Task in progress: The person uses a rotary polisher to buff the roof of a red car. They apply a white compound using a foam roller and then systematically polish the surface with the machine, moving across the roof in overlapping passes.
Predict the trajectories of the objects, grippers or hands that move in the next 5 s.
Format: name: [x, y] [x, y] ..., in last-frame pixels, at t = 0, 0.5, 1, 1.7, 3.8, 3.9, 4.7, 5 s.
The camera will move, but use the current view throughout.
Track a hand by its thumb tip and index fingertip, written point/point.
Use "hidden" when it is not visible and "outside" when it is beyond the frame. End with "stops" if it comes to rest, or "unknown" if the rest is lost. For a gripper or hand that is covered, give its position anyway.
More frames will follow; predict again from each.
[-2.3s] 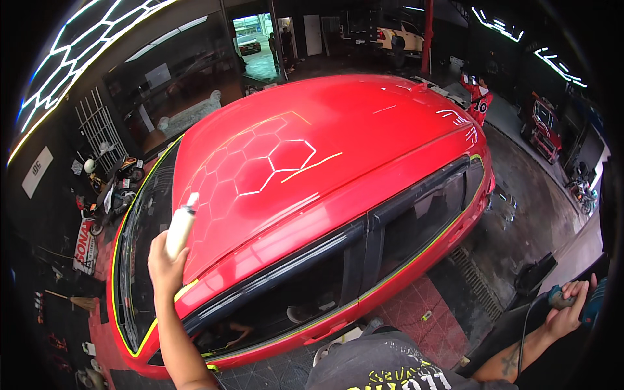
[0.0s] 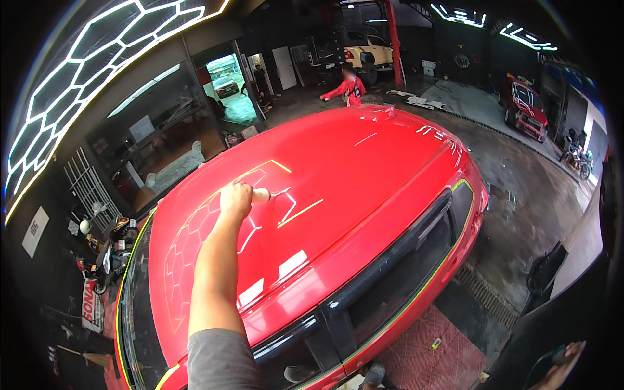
white squeeze bottle: [255, 195] [210, 233] [194, 250] [151, 360] [413, 210] stops
teal rotary polisher with wool pad: hidden hidden [567, 329] [582, 322] hidden hidden [369, 271] [338, 274]
left hand: [241, 199]/[244, 196] [199, 245]/[197, 239] [194, 267]/[189, 264] [152, 359]/[140, 351] [474, 230]/[472, 213] [509, 265]/[511, 246] [400, 303]/[404, 277] [361, 290]/[367, 277]

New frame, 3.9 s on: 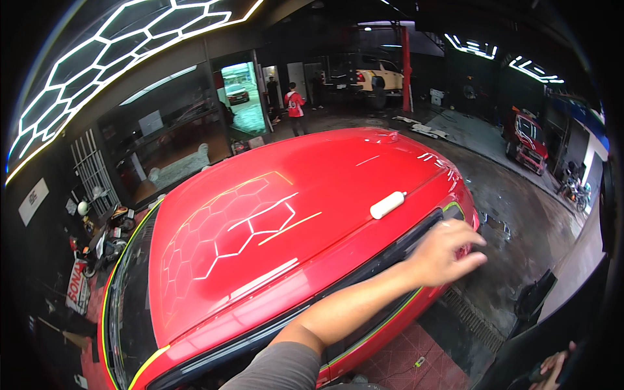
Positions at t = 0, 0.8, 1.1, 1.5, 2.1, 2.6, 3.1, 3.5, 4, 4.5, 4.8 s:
teal rotary polisher with wool pad: hidden [339, 259] [310, 261] [302, 258] [306, 252] [309, 247] [313, 228] [304, 197] [259, 214] [193, 253] [203, 248]
left hand: [478, 261]/[480, 242] [364, 289]/[373, 269] [329, 276]/[338, 268] [311, 258]/[320, 251] [314, 245]/[323, 242] [322, 242]/[330, 242] [316, 216]/[333, 221] [246, 304]/[246, 302] [191, 323]/[177, 320] stops
right hand: [563, 354]/[572, 343] [408, 323]/[395, 343] [376, 304]/[369, 333] [380, 327]/[371, 288] [372, 312]/[360, 271] [365, 314]/[362, 273] [347, 288]/[354, 249] [326, 236]/[335, 205] [291, 253]/[291, 217] [232, 283]/[221, 259] [246, 279]/[236, 254]

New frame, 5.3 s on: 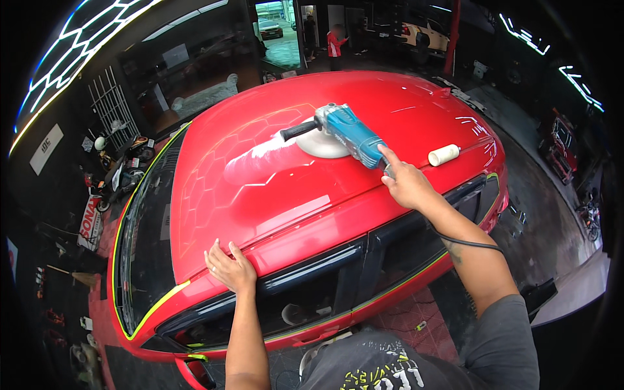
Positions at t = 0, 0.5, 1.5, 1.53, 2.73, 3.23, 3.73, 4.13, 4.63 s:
teal rotary polisher with wool pad: [343, 130] [376, 111] [265, 127] [264, 129] [376, 122] [334, 139] [297, 154] [288, 157] [283, 155]
left hand: [231, 244]/[215, 241] [231, 245]/[215, 243] [229, 248]/[215, 247] [230, 248]/[217, 246] [231, 253]/[228, 259] [233, 248]/[231, 255] [233, 248]/[231, 259] [236, 247]/[234, 257] [238, 246]/[235, 256]
right hand: [386, 178]/[385, 145] [409, 157]/[411, 120] [323, 154]/[304, 122] [323, 154]/[303, 122] [425, 169]/[425, 131] [397, 186]/[390, 142] [369, 192]/[356, 149] [362, 194]/[346, 152] [359, 188]/[343, 147]

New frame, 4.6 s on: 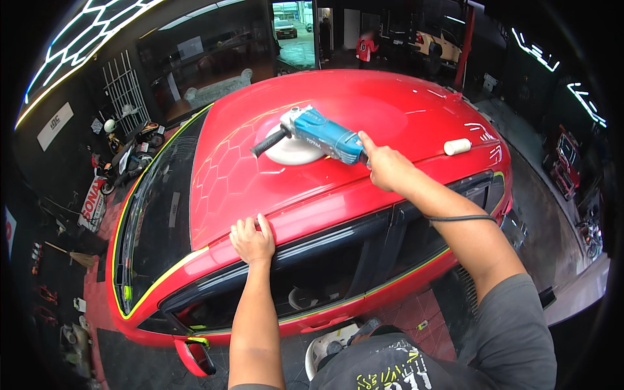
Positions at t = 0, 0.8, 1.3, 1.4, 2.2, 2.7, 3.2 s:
teal rotary polisher with wool pad: [313, 134] [372, 116] [393, 100] [393, 99] [318, 101] [291, 111] [313, 110]
left hand: [259, 216]/[255, 226] [252, 221]/[249, 230] [248, 227]/[244, 236] stops
right hand: [378, 167]/[365, 132] [417, 155]/[413, 125] [427, 133]/[427, 111] [425, 130]/[426, 109] [361, 123]/[352, 102] [330, 123]/[324, 112] [358, 135]/[351, 109]

